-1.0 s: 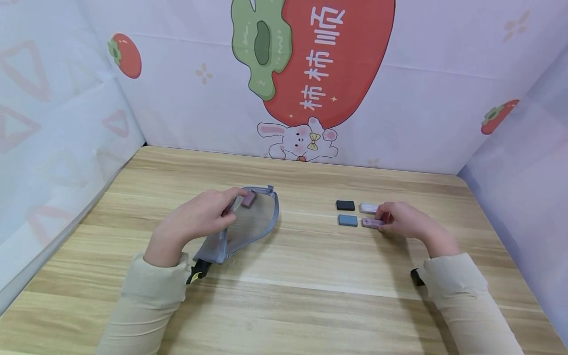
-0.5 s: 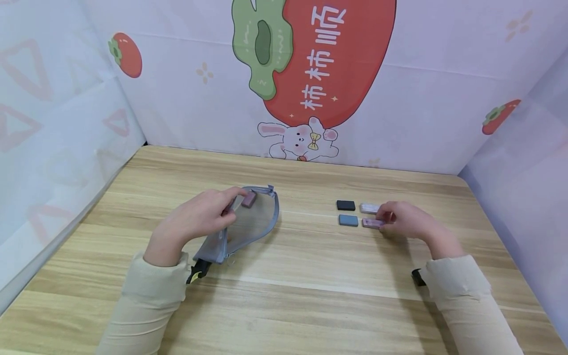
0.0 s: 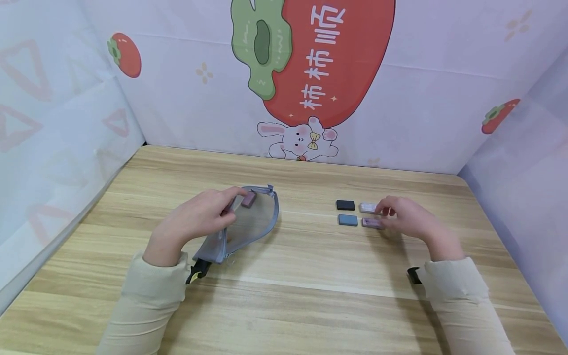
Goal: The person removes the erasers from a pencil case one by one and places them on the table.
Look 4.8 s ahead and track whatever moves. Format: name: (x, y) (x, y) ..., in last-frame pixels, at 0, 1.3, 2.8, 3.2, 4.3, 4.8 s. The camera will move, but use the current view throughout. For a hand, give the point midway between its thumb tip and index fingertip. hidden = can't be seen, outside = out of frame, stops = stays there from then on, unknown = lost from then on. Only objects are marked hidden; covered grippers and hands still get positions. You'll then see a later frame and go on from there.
right hand: (379, 219) (354, 212) (331, 210) (327, 210) (302, 215) (295, 216)

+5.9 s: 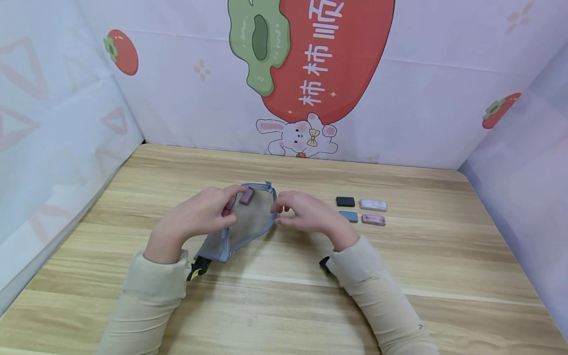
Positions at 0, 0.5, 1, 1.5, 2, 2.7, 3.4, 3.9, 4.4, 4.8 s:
right hand: (274, 219) (263, 220) (255, 222) (246, 226) (239, 227) (236, 235) (233, 237) stops

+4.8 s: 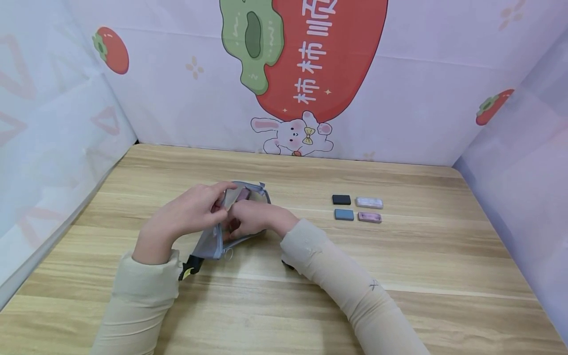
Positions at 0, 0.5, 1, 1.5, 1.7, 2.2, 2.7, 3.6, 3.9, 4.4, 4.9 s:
orange eraser: (226, 236) (229, 235) (229, 234) (231, 233) (232, 232) (234, 229) (239, 226) (248, 222) (251, 221) (260, 219) (266, 218)
right hand: (226, 239) (230, 235) (235, 232) (237, 230) (239, 230) (241, 227) (245, 224) (257, 220) (261, 220) (269, 218) (274, 218)

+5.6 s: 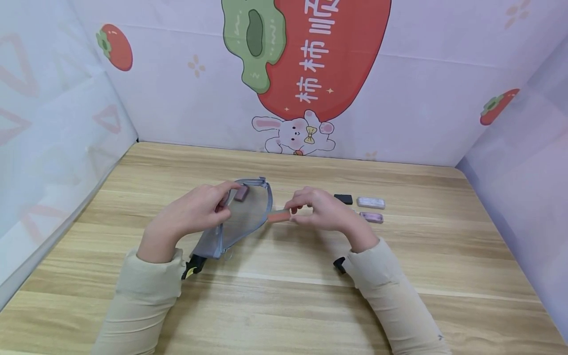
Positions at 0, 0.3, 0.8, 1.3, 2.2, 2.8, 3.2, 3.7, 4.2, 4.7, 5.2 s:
orange eraser: (279, 216) (283, 217) (295, 214) (310, 212) (328, 213) (339, 217) (345, 220) (349, 225) (350, 228) stops
right hand: (288, 217) (293, 218) (304, 216) (319, 215) (338, 216) (350, 219) (355, 222) (358, 226) (358, 229) (358, 230) (359, 234)

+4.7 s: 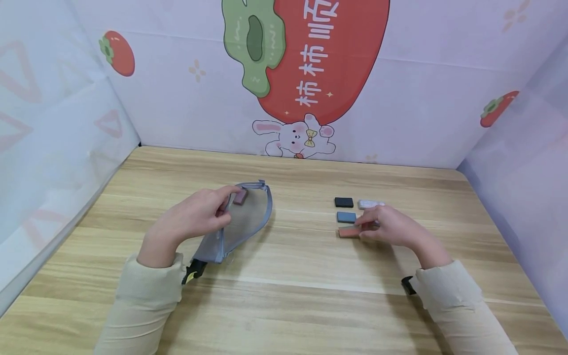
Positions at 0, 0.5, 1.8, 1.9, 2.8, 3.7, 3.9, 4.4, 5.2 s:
right hand: (359, 233) (360, 236) (345, 233) (342, 231) (304, 219) (278, 213) (274, 211) (266, 209) (248, 210)

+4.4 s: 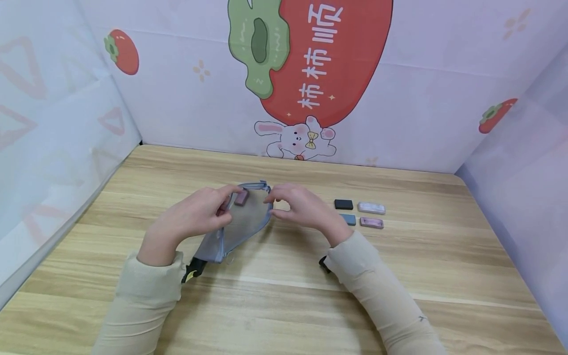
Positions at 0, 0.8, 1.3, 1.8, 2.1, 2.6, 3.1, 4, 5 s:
dark mauve eraser: (241, 197) (241, 197) (241, 197) (241, 197) hidden hidden hidden (245, 215) (246, 221)
right hand: (267, 209) (250, 210) (241, 211) (240, 211) (239, 211) (239, 212) (238, 210) (240, 221) (241, 228)

